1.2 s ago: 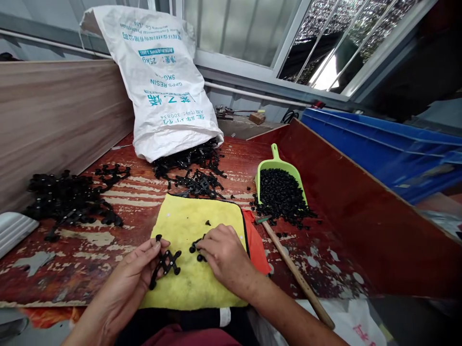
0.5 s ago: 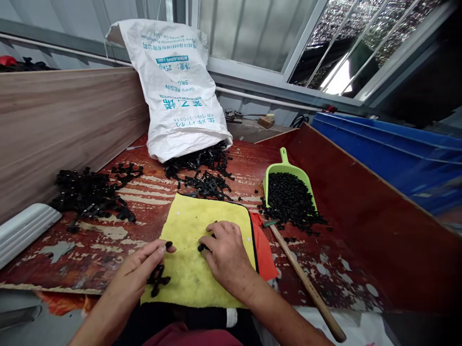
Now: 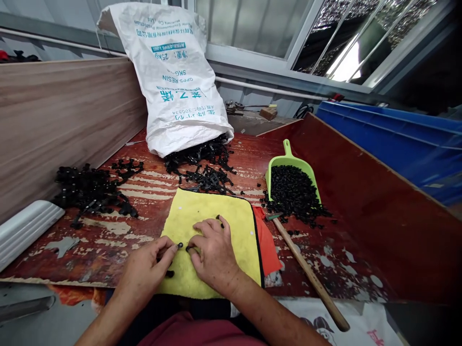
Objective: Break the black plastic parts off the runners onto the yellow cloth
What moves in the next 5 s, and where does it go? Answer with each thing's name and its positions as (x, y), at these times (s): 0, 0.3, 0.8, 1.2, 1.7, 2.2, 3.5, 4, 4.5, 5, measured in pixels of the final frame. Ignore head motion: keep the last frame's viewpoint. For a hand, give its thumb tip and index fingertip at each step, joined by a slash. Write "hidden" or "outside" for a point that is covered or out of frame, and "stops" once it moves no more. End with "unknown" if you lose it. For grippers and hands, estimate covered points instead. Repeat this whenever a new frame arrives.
black plastic runner: (166, 261) (175, 261) (173, 258) (172, 257) (171, 259) (172, 259) (129, 235) (137, 233) (185, 288) hidden
wooden-handled hammer: (305, 266) (305, 266) (305, 266) (306, 253) (237, 268) (240, 261) (292, 258) stops
left hand: (177, 247)/(173, 260) (183, 248)/(181, 260) (184, 249)/(181, 259) (181, 249)/(178, 261) (184, 248)/(180, 260) (183, 247)/(179, 261) (117, 228)/(119, 224) (142, 232)/(138, 239) (172, 254)/(180, 247) (174, 323)/(184, 301)
right hand: (190, 251)/(190, 250) (193, 251)/(192, 250) (243, 238)/(241, 236) (305, 260)/(308, 262) (243, 279)/(228, 259) (239, 274)/(226, 247) (215, 251)/(212, 251) (211, 254)/(206, 255) stops

